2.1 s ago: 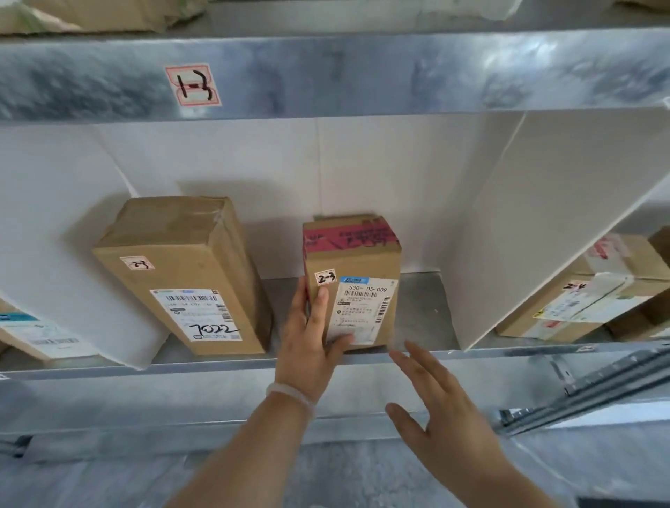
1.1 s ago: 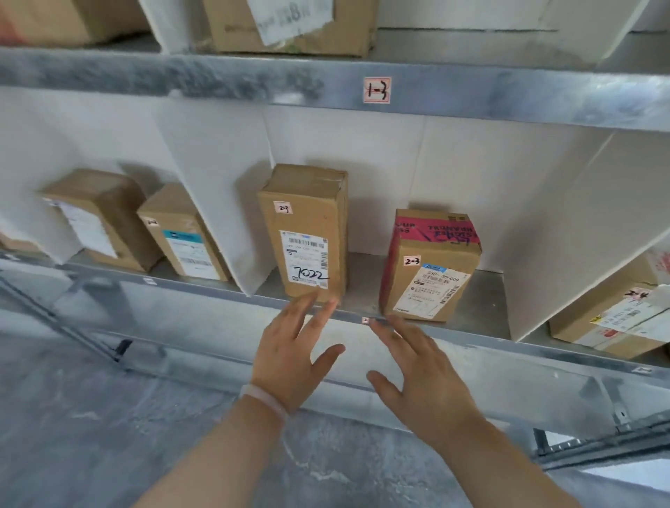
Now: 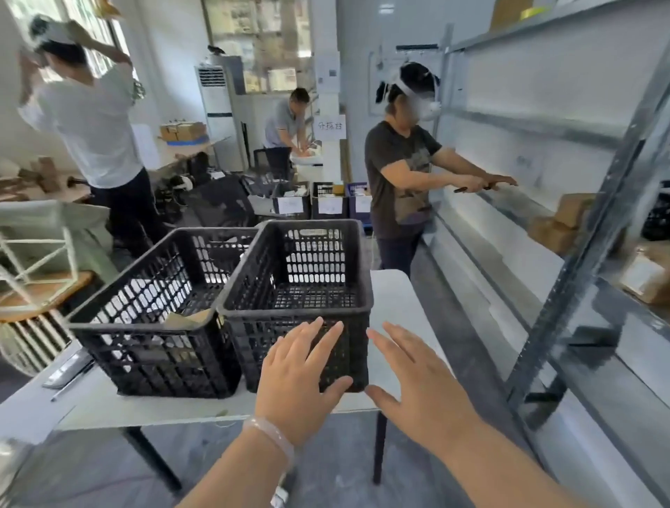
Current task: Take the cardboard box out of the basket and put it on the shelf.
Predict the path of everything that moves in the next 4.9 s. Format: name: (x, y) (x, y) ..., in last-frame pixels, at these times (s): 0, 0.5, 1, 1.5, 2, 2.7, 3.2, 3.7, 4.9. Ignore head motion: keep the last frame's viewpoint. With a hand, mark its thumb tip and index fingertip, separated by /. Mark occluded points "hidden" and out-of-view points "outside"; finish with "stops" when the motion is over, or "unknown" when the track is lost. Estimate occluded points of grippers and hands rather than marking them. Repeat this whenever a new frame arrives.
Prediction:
tall cardboard box with red-and-white label: (188, 318) (188, 318) (188, 318) (212, 319) (216, 325) (177, 231) (173, 253) (199, 229) (667, 227)
left hand: (350, 383)/(337, 328) (241, 306)/(223, 275) (187, 292)/(178, 272) (196, 307)/(202, 296) (200, 310)/(204, 309) (168, 237)/(168, 240) (179, 255)/(188, 225) (205, 216)/(208, 212) (650, 270)/(653, 185)
right hand: (366, 387)/(368, 328) (267, 301)/(262, 265) (215, 274)/(217, 247) (195, 273)/(201, 251) (196, 269)/(204, 250) (168, 252)/(197, 230) (184, 232)/(203, 209) (202, 234)/(228, 202) outside

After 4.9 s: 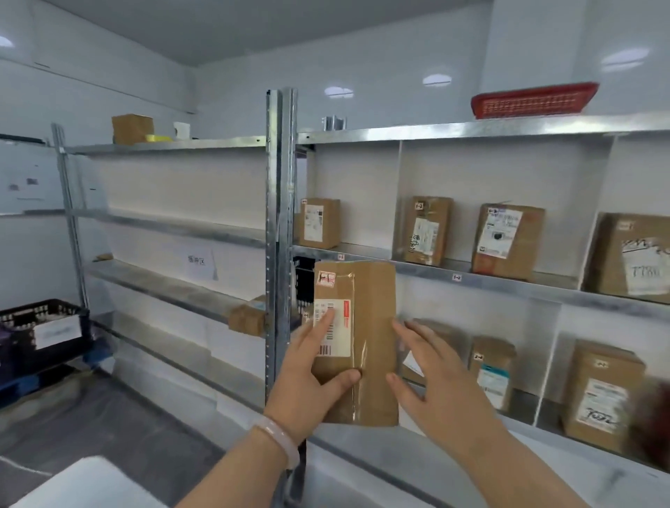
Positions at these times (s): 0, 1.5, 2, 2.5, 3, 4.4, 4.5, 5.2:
tall cardboard box with red-and-white label: (355, 341) (360, 222) (360, 221) (356, 220) (359, 221) hidden hidden hidden
left hand: (355, 372)/(333, 311) (363, 240)/(350, 211) (364, 240)/(354, 212) (361, 238)/(351, 214) (330, 262)/(323, 242) unknown
right hand: (384, 373)/(393, 318) (371, 254)/(370, 232) (367, 250)/(366, 235) (362, 255)/(360, 235) (339, 272)/(338, 251) unknown

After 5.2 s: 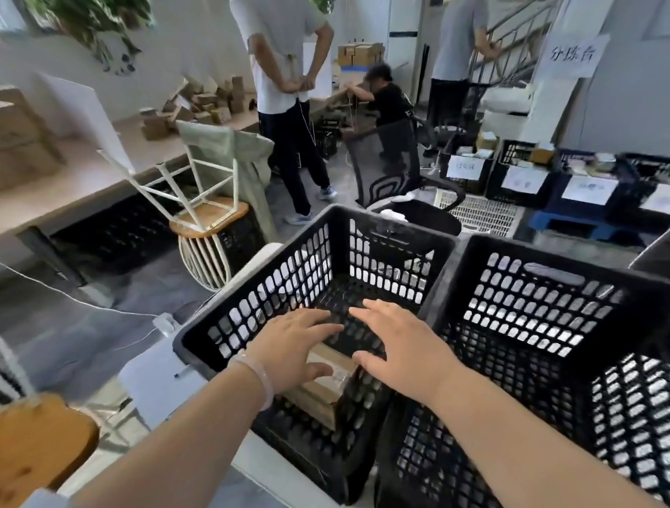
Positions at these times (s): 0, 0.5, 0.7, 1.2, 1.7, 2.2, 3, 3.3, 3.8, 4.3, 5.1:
small cardboard box with green tape: (322, 383) (317, 373) (317, 349) (323, 264) (315, 265) (323, 263) (308, 279) (290, 301) (334, 253) outside hidden
left hand: (335, 367)/(341, 318) (296, 386)/(346, 351) (316, 354)/(343, 317) (309, 257)/(323, 266) (313, 262)/(327, 239) (313, 255)/(321, 235) (318, 266)/(306, 212) (308, 300)/(328, 264) (356, 248)/(364, 229) outside unknown
right hand: (352, 349)/(349, 300) (354, 321)/(362, 290) (352, 315)/(364, 285) (358, 270)/(363, 282) (366, 267)/(352, 261) (348, 274)/(370, 264) (328, 278)/(397, 252) (318, 284)/(365, 244) (344, 289)/(399, 244) unknown

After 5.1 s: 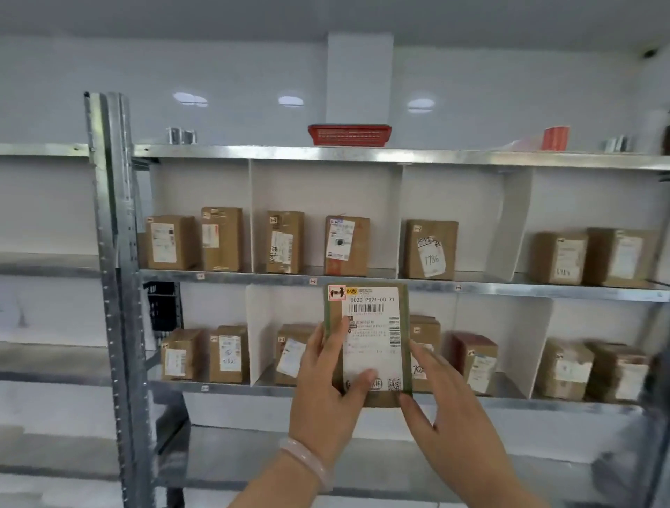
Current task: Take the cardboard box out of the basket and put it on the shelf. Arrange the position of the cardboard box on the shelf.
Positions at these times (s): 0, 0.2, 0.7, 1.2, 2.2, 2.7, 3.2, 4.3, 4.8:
small cardboard box with green tape: (367, 341) (405, 315) (456, 272) (488, 251) (478, 256) stops
left hand: (375, 369)/(353, 318) (410, 332)/(392, 289) (459, 288)/(445, 254) (490, 265)/(482, 239) (481, 272)/(474, 245) (428, 289)/(420, 267) (293, 286)/(280, 265) (167, 263)/(156, 244) (162, 265)/(160, 243)
right hand: (396, 396)/(415, 345) (430, 355)/(440, 309) (469, 311)/(476, 279) (504, 285)/(506, 261) (509, 287)/(507, 268) (443, 290)/(440, 268) (302, 287)/(304, 258) (167, 270)/(167, 245) (165, 265)/(170, 244)

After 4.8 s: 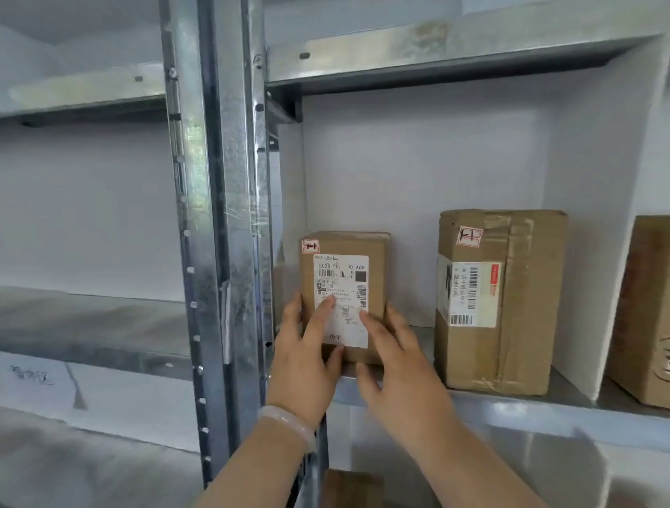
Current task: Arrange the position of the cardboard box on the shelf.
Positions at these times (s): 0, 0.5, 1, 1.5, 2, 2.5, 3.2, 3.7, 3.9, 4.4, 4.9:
tall cardboard box with red-and-white label: (499, 302) (499, 302) (477, 287) (469, 287) (469, 287) (469, 287) (469, 287) (469, 287) hidden hidden hidden
narrow cardboard box marked 1-2: (642, 311) (642, 311) (642, 311) (642, 311) (642, 311) (654, 297) (591, 297) stops
left hand: (333, 351)/(331, 301) (380, 345)/(369, 296) (471, 336)/(469, 268) (522, 336)/(512, 277) outside outside outside outside outside outside outside
right hand: (355, 363)/(361, 308) (432, 364)/(435, 314) (480, 356)/(506, 287) (591, 372)/(621, 306) outside outside outside outside outside outside outside

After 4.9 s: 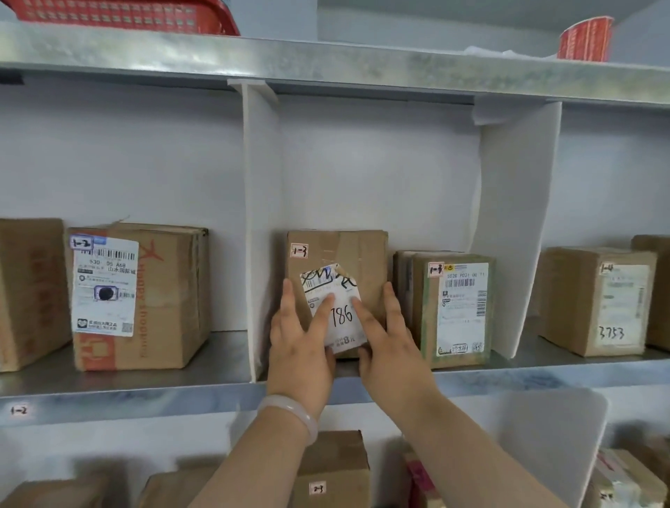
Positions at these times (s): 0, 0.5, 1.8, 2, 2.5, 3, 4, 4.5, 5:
small cardboard box marked 3753: (597, 301) (597, 301) (597, 301) (597, 301) (597, 301) (597, 301) (568, 290) (576, 291) (576, 291)
larger cardboard box marked 1-4: (655, 288) (655, 288) (655, 288) (655, 288) (655, 288) (655, 288) (655, 288) (655, 288) outside
left hand: (320, 349)/(328, 296) (406, 352)/(413, 302) (417, 366)/(411, 324) (358, 368)/(342, 326) (370, 376)/(356, 335) (606, 390)/(598, 336) (549, 312)/(533, 261) outside (666, 316)/outside
right hand: (363, 344)/(356, 292) (469, 333)/(467, 291) (440, 348)/(434, 308) (378, 365)/(370, 324) (389, 367)/(390, 321) (614, 364)/(645, 315) (583, 325)/(597, 270) outside outside

